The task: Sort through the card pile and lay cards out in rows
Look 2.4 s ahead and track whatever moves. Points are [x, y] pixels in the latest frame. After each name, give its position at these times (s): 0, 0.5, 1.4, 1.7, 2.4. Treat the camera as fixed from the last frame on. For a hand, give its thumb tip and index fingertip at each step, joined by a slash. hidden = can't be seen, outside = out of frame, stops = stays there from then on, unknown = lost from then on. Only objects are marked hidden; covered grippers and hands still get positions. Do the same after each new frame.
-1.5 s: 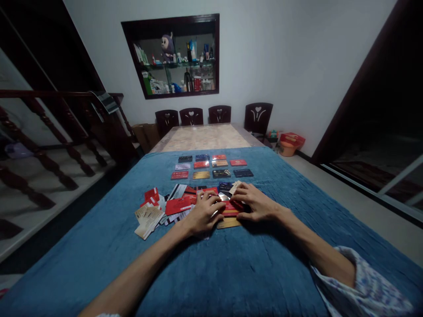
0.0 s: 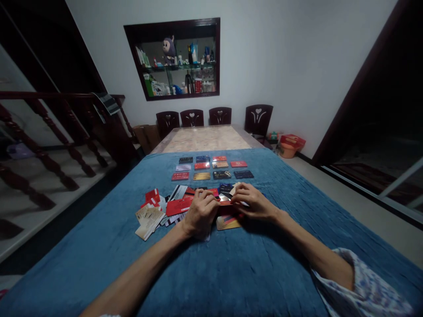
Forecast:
red card with gold stripes: [226, 208] [225, 202] [224, 201] [223, 198] [220, 195]
left hand: [218, 204]/[219, 208] [212, 202]/[221, 198] [212, 202]/[220, 198] [209, 199]/[217, 196] [207, 196]/[214, 193]
right hand: [234, 204]/[231, 204] [235, 197]/[232, 197] [234, 197]/[229, 195] [233, 198]/[226, 193] [230, 198]/[224, 189]

